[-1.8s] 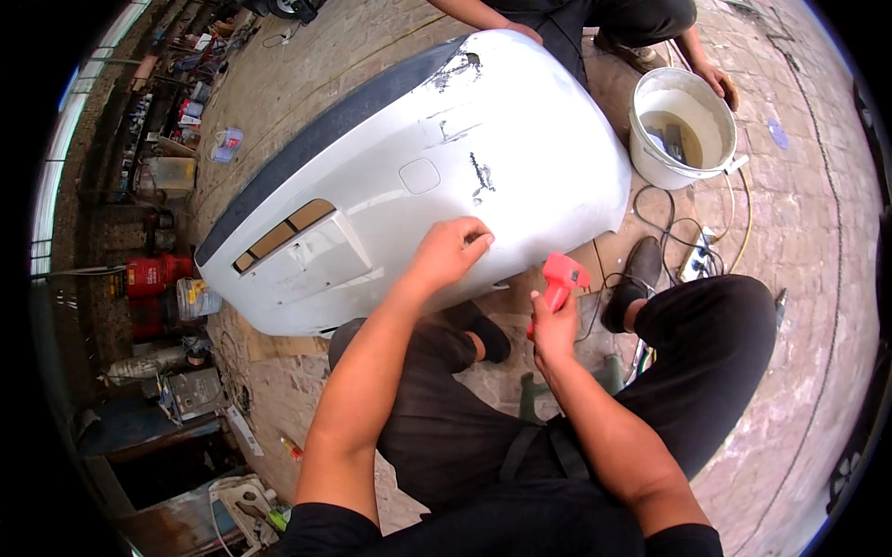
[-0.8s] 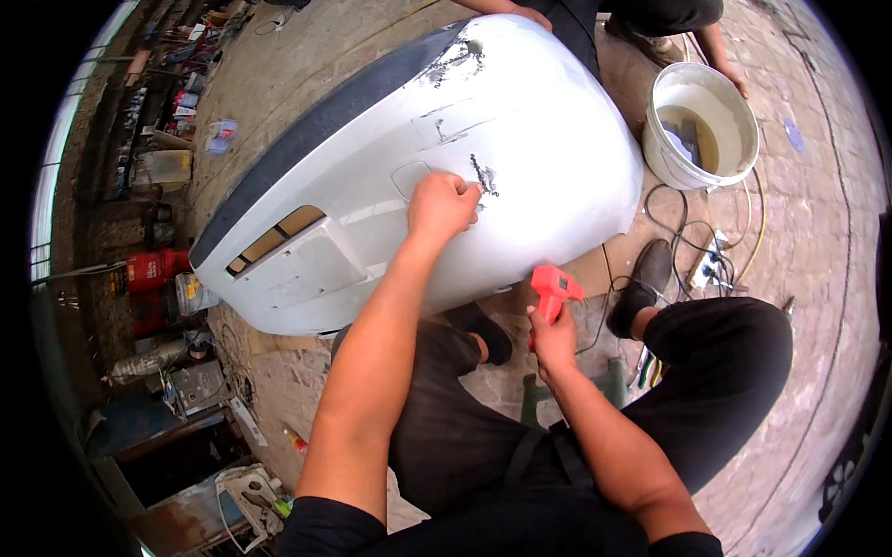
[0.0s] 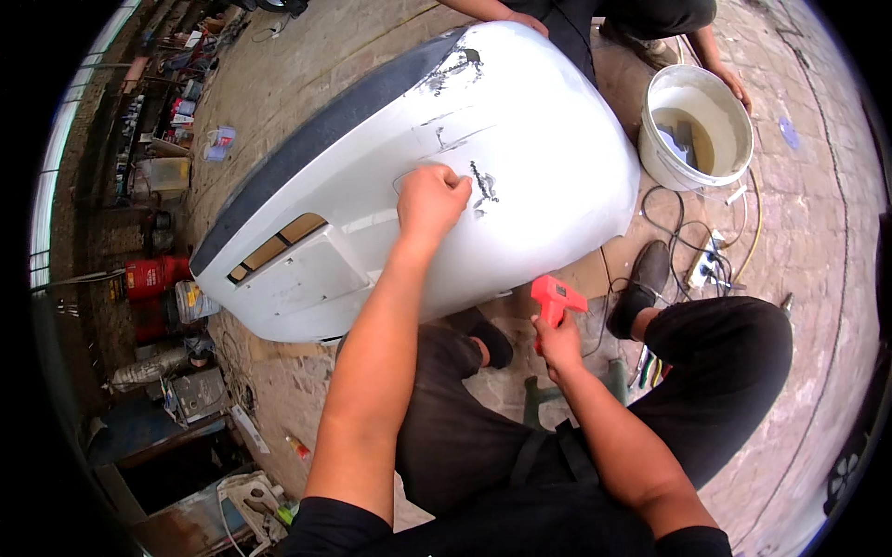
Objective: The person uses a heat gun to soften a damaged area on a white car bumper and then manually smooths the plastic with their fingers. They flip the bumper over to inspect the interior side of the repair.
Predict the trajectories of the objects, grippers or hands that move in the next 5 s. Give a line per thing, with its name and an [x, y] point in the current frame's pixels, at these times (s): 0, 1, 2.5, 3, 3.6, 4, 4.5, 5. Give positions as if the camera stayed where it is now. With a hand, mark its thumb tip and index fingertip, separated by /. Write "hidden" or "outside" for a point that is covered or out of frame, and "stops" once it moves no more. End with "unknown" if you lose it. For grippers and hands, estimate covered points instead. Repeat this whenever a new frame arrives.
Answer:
left hand: [467, 182]/[456, 196] [481, 264]/[464, 206] [498, 268]/[524, 256] stops
right hand: [534, 315]/[545, 311] [573, 335]/[577, 314] [507, 191]/[515, 212] [507, 207]/[530, 227] [499, 202]/[523, 223] [501, 201]/[524, 222] [501, 191]/[511, 215] [501, 188]/[517, 210]

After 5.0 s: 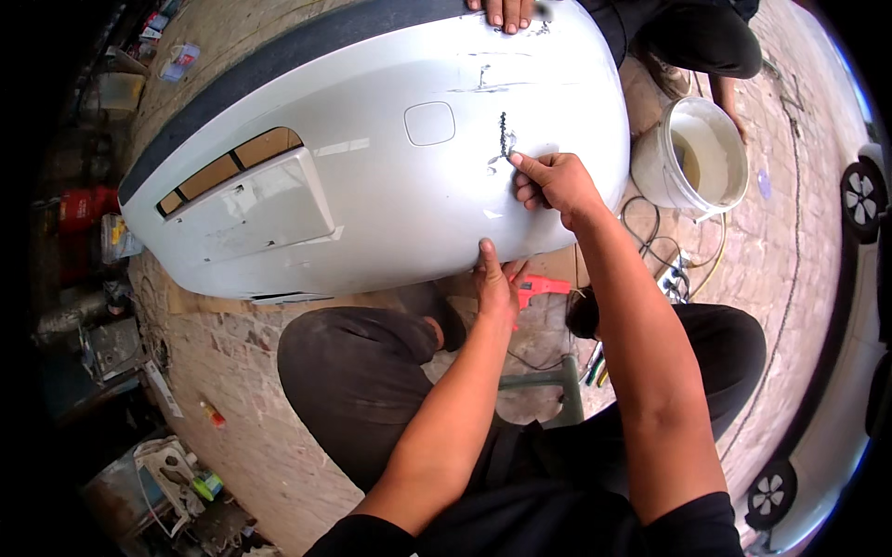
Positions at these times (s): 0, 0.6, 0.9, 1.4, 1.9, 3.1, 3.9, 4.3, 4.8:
right hand: [512, 156]/[522, 184] [517, 144]/[516, 174] [509, 154]/[515, 179] [510, 157]/[516, 179] [504, 163]/[517, 185] [514, 166]/[525, 183] [515, 158]/[536, 174] [518, 147]/[530, 162] [521, 171]/[536, 173]

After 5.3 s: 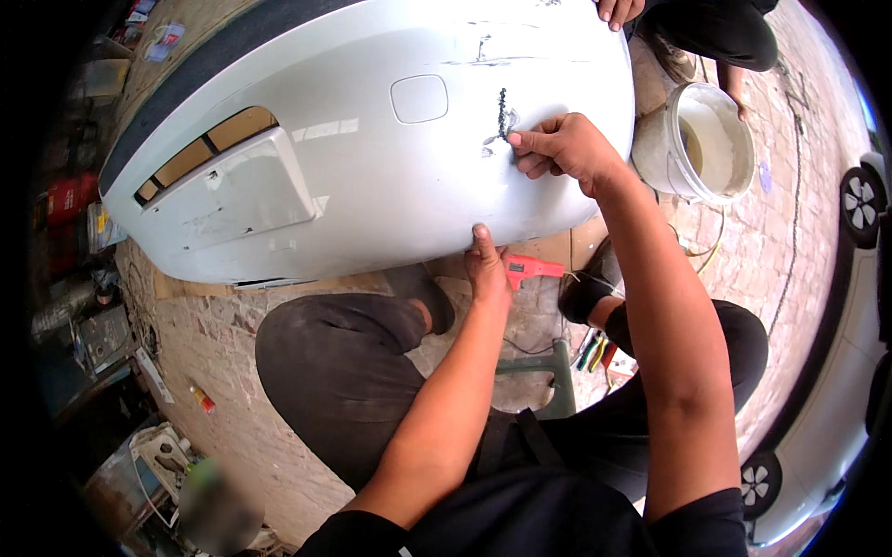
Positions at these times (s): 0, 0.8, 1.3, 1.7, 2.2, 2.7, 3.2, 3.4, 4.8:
right hand: [510, 138]/[523, 153] [502, 144]/[526, 153] [500, 157]/[534, 158] [507, 148]/[528, 159] [498, 141]/[527, 164] [502, 137]/[521, 162] [514, 126]/[519, 150] [504, 148]/[520, 164] [502, 133]/[517, 147]

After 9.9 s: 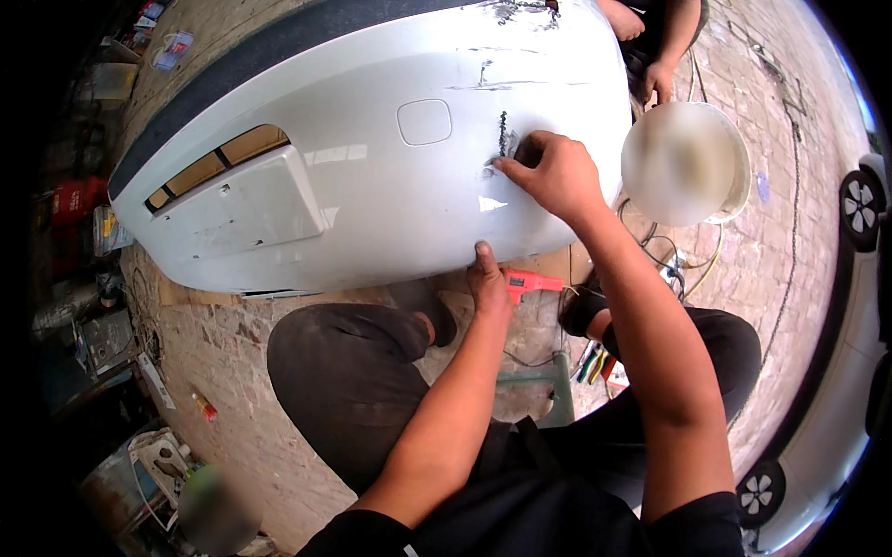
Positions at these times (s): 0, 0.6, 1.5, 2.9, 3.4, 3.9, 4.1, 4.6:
right hand: [510, 160]/[533, 164] [515, 160]/[526, 148] [496, 145]/[496, 168] [502, 131]/[527, 151] [496, 127]/[524, 136] [516, 149]/[526, 158] [497, 142]/[521, 165] [523, 141]/[516, 158]

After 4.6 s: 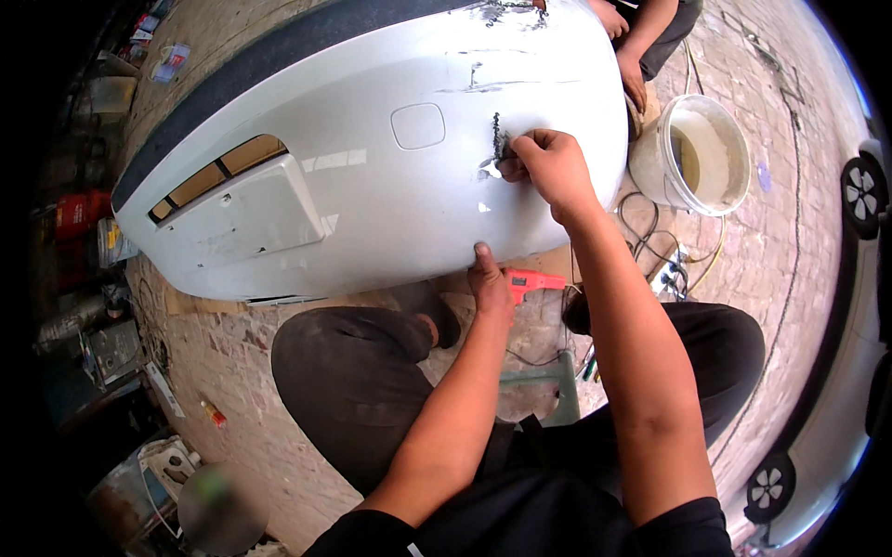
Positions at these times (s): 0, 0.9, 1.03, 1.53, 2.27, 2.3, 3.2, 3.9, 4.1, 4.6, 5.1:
right hand: [516, 141]/[510, 158] [501, 141]/[536, 163] [506, 140]/[544, 160] [502, 154]/[529, 173] [508, 130]/[520, 147] [508, 129]/[520, 146] [500, 120]/[521, 145] [495, 119]/[529, 130] [488, 118]/[526, 126] [487, 111]/[508, 113] [499, 134]/[513, 160]

